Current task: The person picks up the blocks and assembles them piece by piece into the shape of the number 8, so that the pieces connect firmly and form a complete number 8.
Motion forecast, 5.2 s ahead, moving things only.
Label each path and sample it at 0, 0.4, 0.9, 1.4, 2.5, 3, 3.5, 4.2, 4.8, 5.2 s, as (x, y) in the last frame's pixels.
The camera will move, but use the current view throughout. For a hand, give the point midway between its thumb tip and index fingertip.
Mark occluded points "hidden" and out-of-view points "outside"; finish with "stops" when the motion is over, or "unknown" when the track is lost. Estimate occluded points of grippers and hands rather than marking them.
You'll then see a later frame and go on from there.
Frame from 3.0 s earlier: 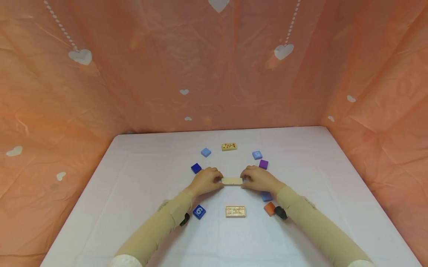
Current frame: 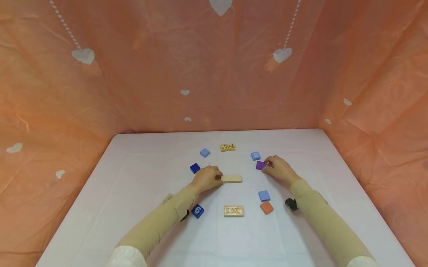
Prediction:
plain purple square tile: (261, 165) (255, 168) (247, 170) (244, 171) stops
right hand: (261, 167) (256, 168) (248, 170) (245, 171) (245, 171) (247, 172) (256, 178) (261, 178) (261, 176) (263, 182)

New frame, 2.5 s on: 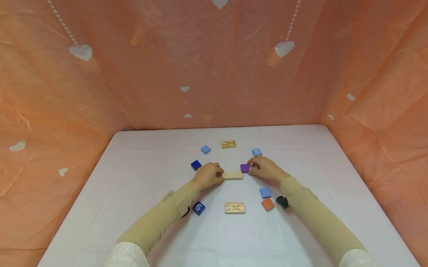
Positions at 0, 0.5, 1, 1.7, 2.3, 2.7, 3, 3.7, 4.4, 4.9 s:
plain light blue square tile: (265, 192) (265, 192) (265, 192) (265, 192) (265, 192) (265, 192) (265, 192) (264, 192) (258, 188) (252, 186)
right hand: (246, 169) (248, 169) (257, 175) (263, 175) (263, 173) (265, 179) (265, 187) (265, 191) (259, 188) (252, 186)

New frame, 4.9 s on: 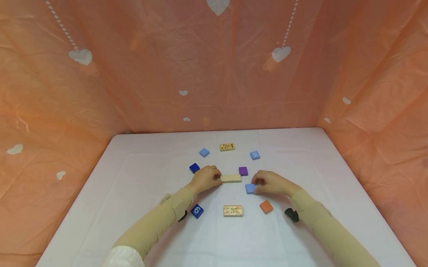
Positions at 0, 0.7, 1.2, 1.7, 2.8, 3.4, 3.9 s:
left hand: (219, 180) (220, 180) (220, 179) (220, 180) (220, 180) (211, 175) (195, 168)

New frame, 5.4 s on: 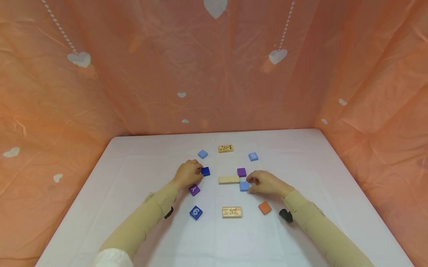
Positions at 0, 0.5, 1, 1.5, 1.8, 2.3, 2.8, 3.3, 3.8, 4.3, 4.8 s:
plain dark blue square tile: (205, 171) (213, 173) stops
purple tile with letter Y: (195, 190) (195, 190) (195, 190) (195, 190) (195, 190) (195, 190) (195, 190) (194, 189) (197, 189) (206, 187) (213, 186)
left hand: (200, 173) (208, 174) (209, 174) (210, 175) (210, 174) (204, 175) (193, 189) (191, 193) (193, 193) (201, 189) (209, 188)

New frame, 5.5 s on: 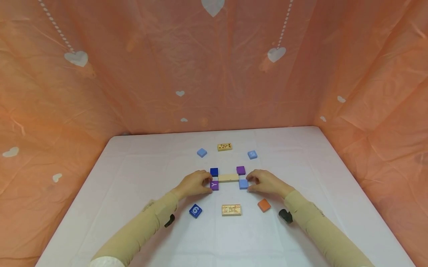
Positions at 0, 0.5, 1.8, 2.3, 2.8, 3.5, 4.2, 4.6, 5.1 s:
orange square tile: (263, 205) (263, 205) (263, 205) (263, 205) (263, 205) (263, 204) (256, 199) (251, 198) (247, 195)
right hand: (244, 185) (244, 185) (250, 188) (259, 196) (263, 207) (262, 205) (257, 200) (252, 199) (247, 197)

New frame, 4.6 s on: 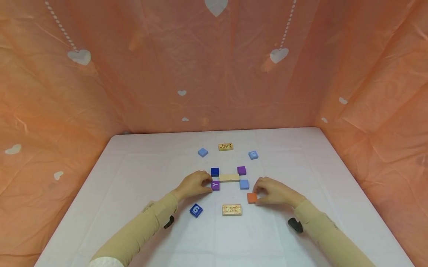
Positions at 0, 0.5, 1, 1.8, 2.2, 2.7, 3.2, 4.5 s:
orange square tile: (252, 198) (247, 195) (245, 194) stops
right hand: (253, 199) (248, 197) (245, 197) stops

